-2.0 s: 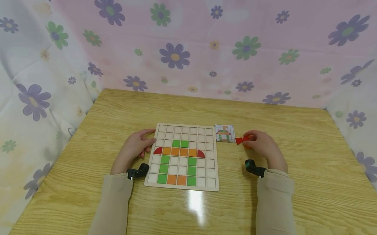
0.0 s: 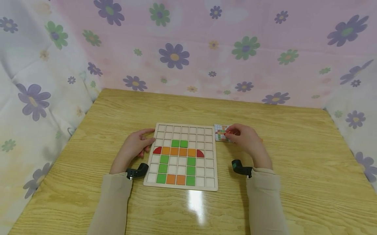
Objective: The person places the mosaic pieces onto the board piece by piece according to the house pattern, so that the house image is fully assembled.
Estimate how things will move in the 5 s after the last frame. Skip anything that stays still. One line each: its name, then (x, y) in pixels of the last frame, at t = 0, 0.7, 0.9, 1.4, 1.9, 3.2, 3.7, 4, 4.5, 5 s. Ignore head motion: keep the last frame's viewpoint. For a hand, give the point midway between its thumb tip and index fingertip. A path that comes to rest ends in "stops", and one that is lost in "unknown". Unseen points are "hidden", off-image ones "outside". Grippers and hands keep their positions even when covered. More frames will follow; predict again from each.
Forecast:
red quarter-circle tile: (227, 134) (208, 138) (200, 140) (191, 138) (180, 139) (167, 143) stops
right hand: (230, 134) (209, 136) (203, 137) (194, 137) (183, 137) (171, 141) (169, 141) (169, 138) (179, 137) (196, 138)

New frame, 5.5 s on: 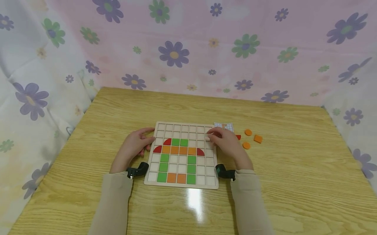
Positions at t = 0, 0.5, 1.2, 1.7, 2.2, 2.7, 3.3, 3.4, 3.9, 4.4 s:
red quarter-circle tile: (239, 137) (238, 137) (237, 137) (238, 137) (239, 137) (241, 136) (238, 132) (236, 132) (225, 131) (209, 132)
right hand: (211, 135) (229, 132) (239, 135) (240, 138) (241, 139) (243, 138) (241, 133) (239, 133) (227, 133) (211, 134)

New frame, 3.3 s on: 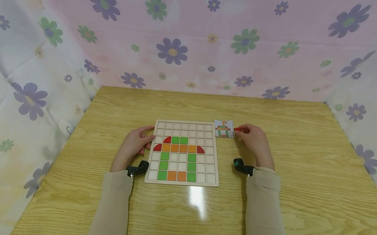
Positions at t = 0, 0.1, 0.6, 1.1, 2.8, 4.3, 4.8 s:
red quarter-circle tile: (238, 130) (236, 129) (225, 128) (209, 130) (192, 139) stops
right hand: (241, 131) (239, 130) (228, 131) (210, 132) (194, 139) (192, 141) (198, 136)

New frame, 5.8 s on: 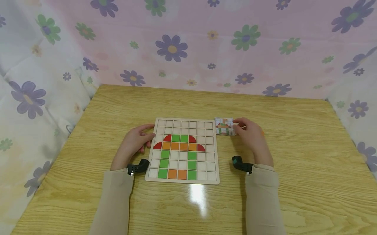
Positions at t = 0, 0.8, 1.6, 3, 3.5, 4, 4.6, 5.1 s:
orange square tile: (263, 133) hidden (259, 132) (234, 121) (210, 122) (196, 126) (187, 127) (185, 130)
right hand: (237, 123) (261, 126) (262, 131) (238, 119) (214, 121) (200, 125) (192, 125) (189, 128)

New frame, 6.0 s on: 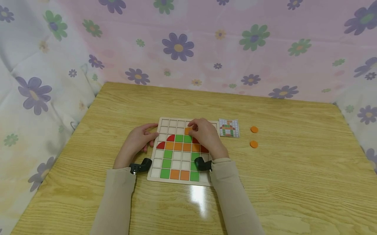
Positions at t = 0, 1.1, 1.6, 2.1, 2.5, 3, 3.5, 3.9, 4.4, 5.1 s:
orange round tile: (254, 129) (254, 129) (254, 129) (254, 129) (254, 129) (254, 129) (254, 130) (252, 130) (250, 127) (233, 123)
right hand: (191, 130) (201, 124) (223, 126) (238, 124) (253, 124) (260, 126) (258, 128) (257, 130) (253, 125) (236, 121)

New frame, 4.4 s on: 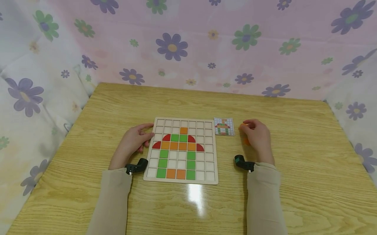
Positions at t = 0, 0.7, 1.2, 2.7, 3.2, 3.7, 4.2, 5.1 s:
orange round tile: (244, 125) (228, 122) (217, 123) (200, 127) (190, 124) (185, 124) stops
right hand: (247, 124) (231, 120) (218, 122) (203, 125) (193, 122) (189, 122) stops

